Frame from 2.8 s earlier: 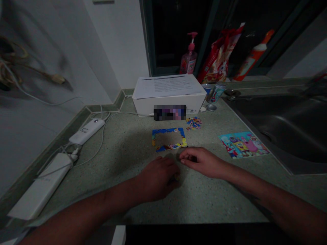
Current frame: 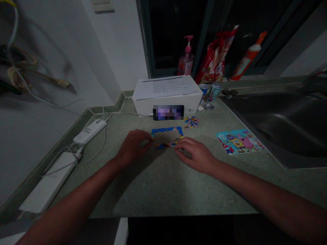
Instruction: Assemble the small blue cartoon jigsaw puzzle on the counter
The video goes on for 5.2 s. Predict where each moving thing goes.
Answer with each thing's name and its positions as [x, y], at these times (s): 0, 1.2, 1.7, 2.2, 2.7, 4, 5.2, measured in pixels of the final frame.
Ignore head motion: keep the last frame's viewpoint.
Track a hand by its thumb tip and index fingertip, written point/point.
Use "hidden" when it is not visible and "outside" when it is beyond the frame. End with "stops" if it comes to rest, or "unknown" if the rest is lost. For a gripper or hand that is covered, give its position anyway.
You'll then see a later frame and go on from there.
left hand: [150, 142]/[152, 141] [151, 145]/[153, 146] [152, 147]/[154, 149] [152, 148]/[155, 150] [152, 147]/[155, 149] [150, 146]/[152, 147] [150, 147]/[153, 146]
right hand: [177, 152]/[174, 152] [159, 149]/[159, 145] [159, 148]/[158, 146] [160, 147]/[159, 146] [159, 147]/[158, 146] [158, 147]/[156, 144] [158, 149]/[154, 145]

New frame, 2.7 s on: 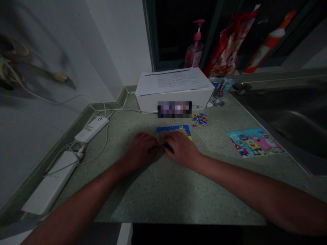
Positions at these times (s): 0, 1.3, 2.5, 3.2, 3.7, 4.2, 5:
left hand: [157, 147]/[160, 149] [154, 146]/[157, 147] [154, 146]/[157, 146] [157, 147]/[159, 146] [156, 147]/[159, 148] [156, 148]/[158, 149] [160, 145]/[160, 131]
right hand: [165, 147]/[164, 145] [163, 147]/[161, 144] [164, 148]/[159, 145] [164, 149]/[159, 144] [164, 148]/[158, 146] [164, 149]/[159, 146] [192, 132]/[181, 125]

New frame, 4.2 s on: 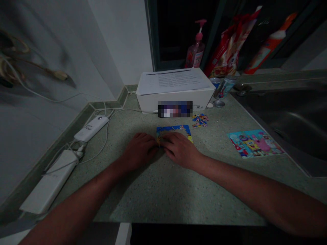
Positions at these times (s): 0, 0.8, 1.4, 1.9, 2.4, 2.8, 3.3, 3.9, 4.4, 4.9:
blue cartoon jigsaw puzzle border: [174, 135] [174, 136] [174, 136] [174, 137] [175, 139] [176, 141] stops
left hand: [156, 148]/[159, 149] [161, 145]/[161, 131] [159, 138]/[160, 128] [159, 140]/[161, 129] [160, 142]/[161, 131] [160, 144]/[162, 133] [161, 146]/[162, 134] [160, 148]/[165, 137] [163, 158]/[174, 151] [163, 159]/[174, 151]
right hand: [165, 149]/[159, 146] [192, 132]/[182, 125] [189, 129]/[181, 124] [193, 133]/[182, 125] [194, 135]/[182, 127] [194, 138]/[182, 129] [195, 139]/[183, 131] [195, 141]/[182, 133] [189, 151]/[175, 144] [189, 151]/[176, 144]

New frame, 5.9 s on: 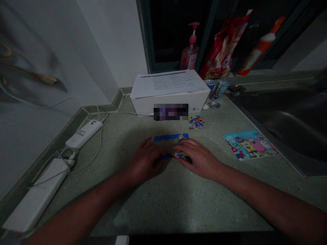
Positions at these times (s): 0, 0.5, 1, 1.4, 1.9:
left hand: [163, 158]/[168, 154] [150, 148]/[156, 144] [152, 149]/[158, 145] [154, 150]/[159, 146] [163, 161]/[168, 155]
right hand: [178, 156]/[172, 150] [196, 141]/[188, 134] [194, 142]/[186, 137] [194, 142]/[185, 137] [183, 154]/[177, 153]

